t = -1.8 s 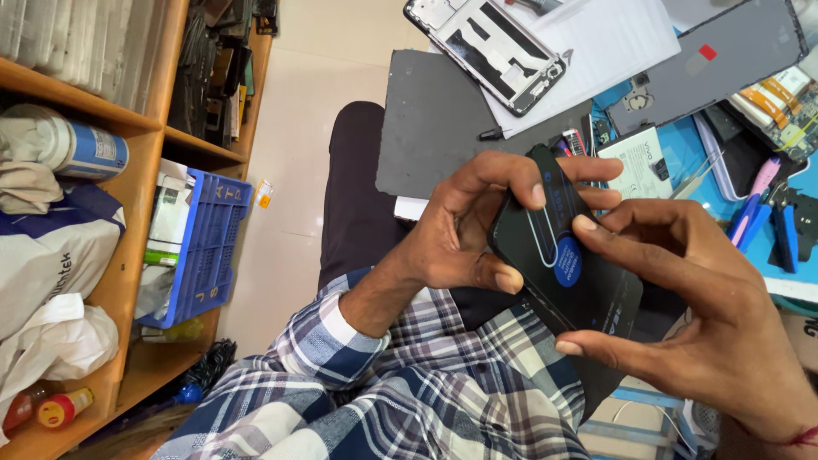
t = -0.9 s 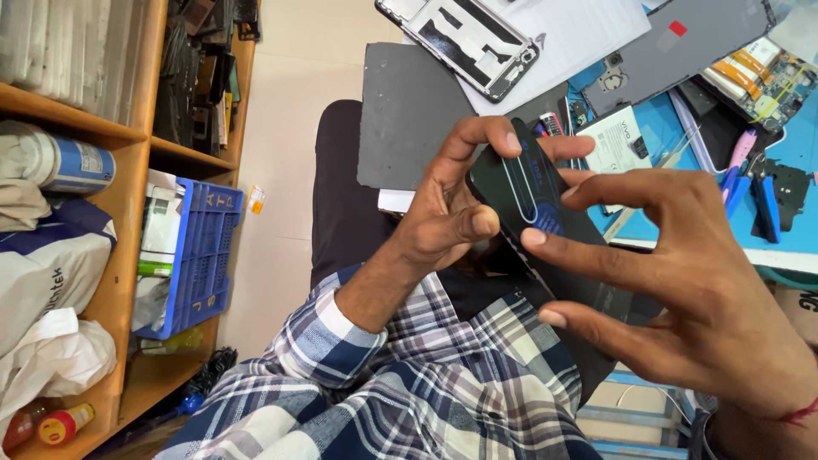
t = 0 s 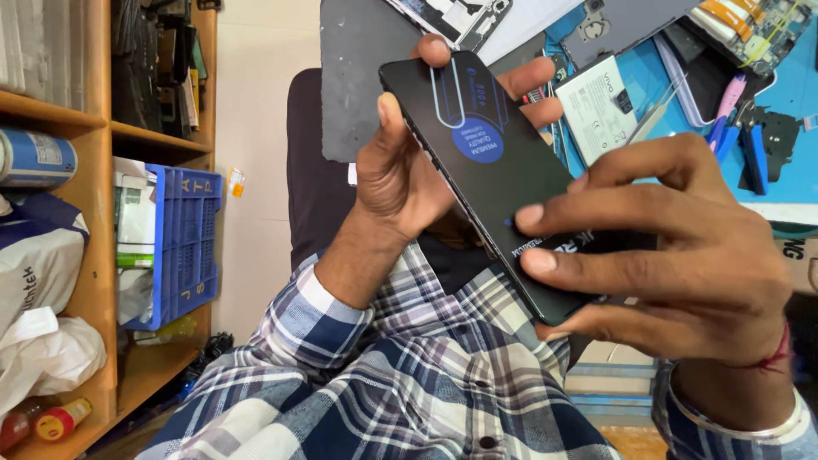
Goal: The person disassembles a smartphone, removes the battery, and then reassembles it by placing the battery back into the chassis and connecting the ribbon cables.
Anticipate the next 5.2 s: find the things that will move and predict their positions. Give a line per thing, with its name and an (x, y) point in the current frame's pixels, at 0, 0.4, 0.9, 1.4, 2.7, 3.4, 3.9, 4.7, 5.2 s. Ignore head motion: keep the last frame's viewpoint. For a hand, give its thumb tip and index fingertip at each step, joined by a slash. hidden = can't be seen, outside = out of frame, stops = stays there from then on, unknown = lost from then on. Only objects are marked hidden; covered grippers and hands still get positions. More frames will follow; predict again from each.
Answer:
smartphone with open back and orange ribbon cables: (501, 185) (500, 184) (505, 184) (505, 182) (618, 206) (606, 239) (588, 241) (575, 228) (527, 202)
dark gray work mat: (364, 77) (364, 77) (364, 77) (364, 77) (364, 77) (364, 77) (364, 77) (364, 77) (400, 74)
black and silver phone mid-frame: (454, 18) (454, 18) (454, 18) (454, 18) (454, 18) (454, 18) outside outside outside
white paper sheet: (530, 19) (530, 19) (530, 19) (530, 19) (530, 19) (530, 19) outside outside outside
gray phone back cover with red sticker: (620, 23) (620, 23) (620, 23) (620, 23) (620, 23) (620, 23) outside outside outside
left hand: (382, 109)/(439, 66) (385, 110)/(443, 72) (394, 108)/(450, 76) (393, 110)/(452, 76) (458, 230)/(487, 169) (431, 122)/(417, 84) (491, 69)/(484, 55) (467, 253)/(484, 212) (327, 83)/(307, 51)
right hand: (555, 350)/(538, 253) (539, 339)/(542, 268) (541, 319)/(578, 278) (535, 316)/(583, 273) (662, 244)/(686, 217) (687, 271)/(674, 221) (670, 277)/(660, 253) (663, 257)/(649, 218) (620, 220)/(615, 205)

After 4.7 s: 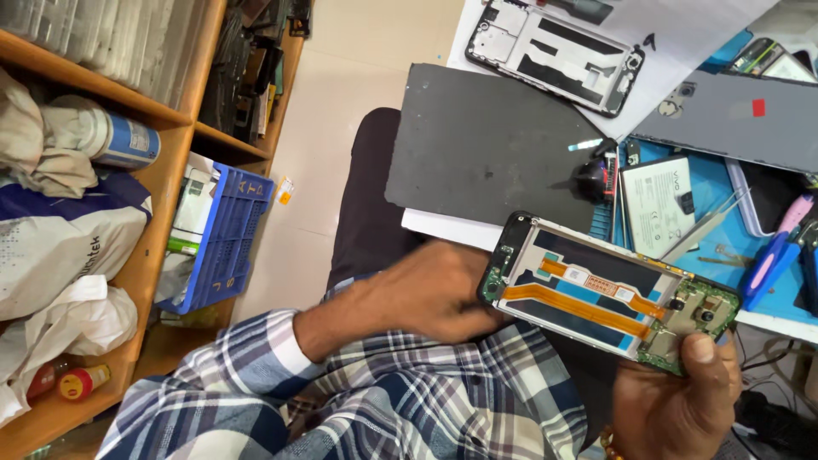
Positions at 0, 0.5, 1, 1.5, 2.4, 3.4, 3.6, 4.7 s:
smartphone with open back and orange ribbon cables: (607, 294) (563, 259) (498, 205) (474, 193) (470, 186) (474, 186) (468, 186) (475, 182)
dark gray work mat: (492, 147) (481, 136) (481, 131) (474, 135) (476, 118) stops
left hand: (496, 298)/(518, 260) (397, 120)/(381, 87) (386, 143)/(383, 119) (410, 204)/(375, 112) (429, 223)/(416, 145) (432, 234)/(420, 153) (425, 241)/(417, 146) (419, 230)/(405, 140)
right hand: (695, 342)/(685, 300) (656, 296)/(652, 280) (576, 216)/(577, 216) (535, 204)/(562, 188) (528, 198)/(553, 199) (537, 217)/(559, 208) (526, 222)/(554, 201) (528, 227)/(561, 201)

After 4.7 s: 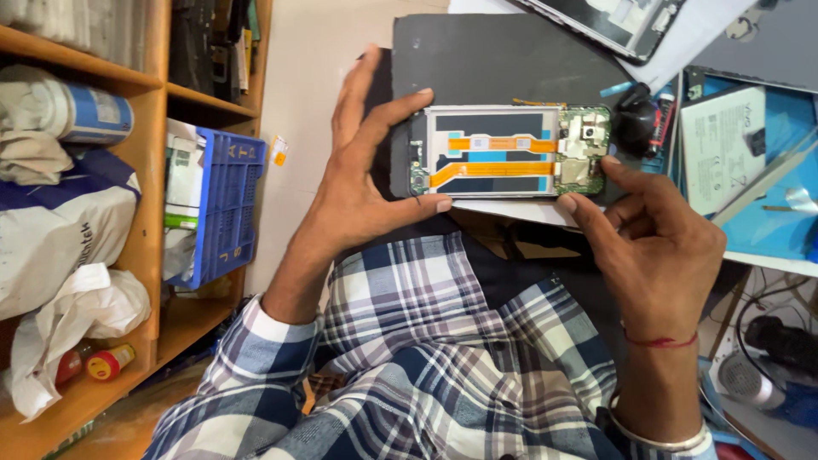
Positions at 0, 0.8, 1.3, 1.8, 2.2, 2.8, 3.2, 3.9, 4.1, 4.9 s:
smartphone with open back and orange ribbon cables: (509, 151) (535, 143) (551, 142) (540, 146) (534, 146) (533, 148) (535, 148) (535, 152) (533, 150) (550, 150)
left hand: (445, 208)/(427, 106) (538, 152)/(539, 117) (559, 158)/(561, 131) (552, 161)/(545, 131) (547, 152)/(540, 133) (545, 156)/(540, 134) (547, 156)/(541, 136) (540, 159)/(547, 142) (537, 158)/(544, 145) (536, 162)/(549, 149)
right hand: (570, 200)/(610, 168) (565, 200)/(613, 165) (566, 197)/(595, 150) (569, 200)/(571, 143) (572, 205)/(562, 143) (580, 205)/(565, 151) (580, 206)/(564, 153) (581, 204)/(560, 146) (576, 205)/(563, 148) (609, 222)/(609, 175)

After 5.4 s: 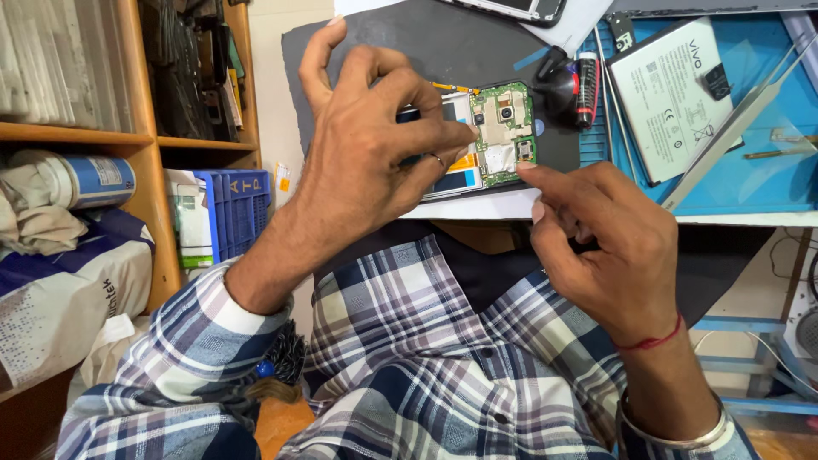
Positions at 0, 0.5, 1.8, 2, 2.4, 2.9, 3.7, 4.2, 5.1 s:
smartphone with open back and orange ribbon cables: (460, 143) (461, 144) (454, 142) (456, 143) (464, 141) (468, 147) (438, 154) (443, 155) (434, 162)
left hand: (449, 156)/(463, 147) (450, 155)/(465, 149) (478, 177)/(467, 145) (490, 184)/(473, 140) (487, 186)/(474, 146) (494, 197)/(474, 144) (398, 172)/(391, 140) (441, 120)/(446, 110) (462, 124)/(460, 123)
right hand: (545, 208)/(527, 168) (545, 206)/(529, 167) (542, 209)/(528, 171) (545, 207)/(528, 168) (518, 204)/(524, 156) (527, 202)/(527, 155) (518, 199)/(515, 154) (519, 187)/(520, 152) (527, 187)/(526, 153)

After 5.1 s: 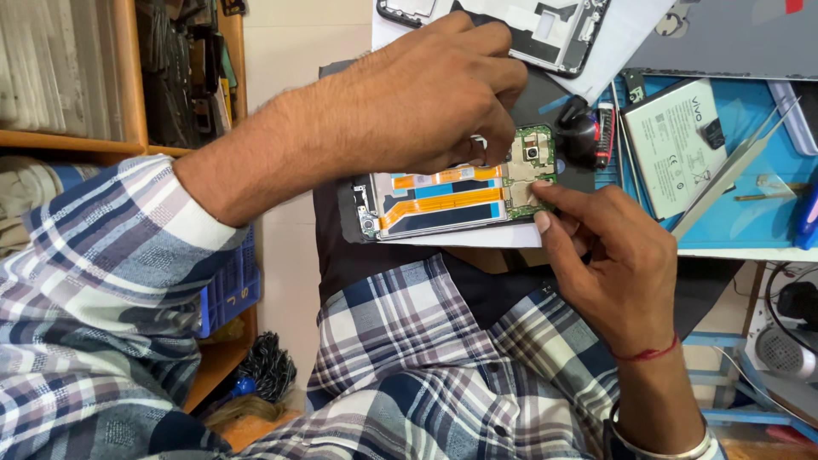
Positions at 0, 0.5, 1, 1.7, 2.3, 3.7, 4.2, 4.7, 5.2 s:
left hand: (482, 155)/(480, 154) (485, 160)/(488, 152) (481, 159)/(489, 151) (493, 153)/(489, 145) (506, 158)/(514, 125) (492, 163)/(503, 140) (503, 163)/(498, 150) (489, 161)/(511, 149) (377, 130)/(386, 117)

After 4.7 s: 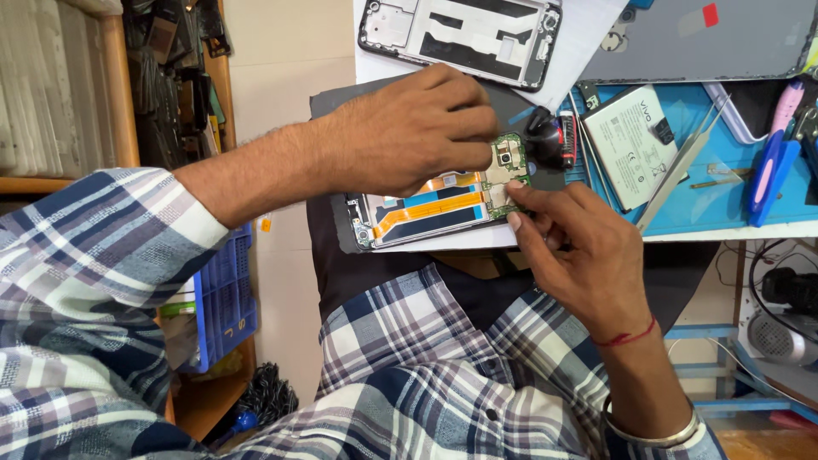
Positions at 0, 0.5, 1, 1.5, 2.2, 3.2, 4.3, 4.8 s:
smartphone with open back and orange ribbon cables: (438, 199) (435, 192) (431, 193) (445, 187) (459, 188) (460, 189) (474, 205) (451, 215)
left hand: (456, 169)/(475, 157) (350, 149)/(356, 136) (194, 209)/(180, 207) (444, 291)/(425, 225) (467, 260)/(468, 217) (470, 250)/(460, 215) (459, 212)/(514, 205) (476, 228)/(507, 209)
right hand: (514, 216)/(511, 189) (510, 220)/(510, 191) (503, 220)/(507, 188) (505, 221)/(506, 190) (505, 225)/(507, 194) (505, 227)/(507, 197) (512, 226)/(517, 199) (518, 225)/(527, 204)

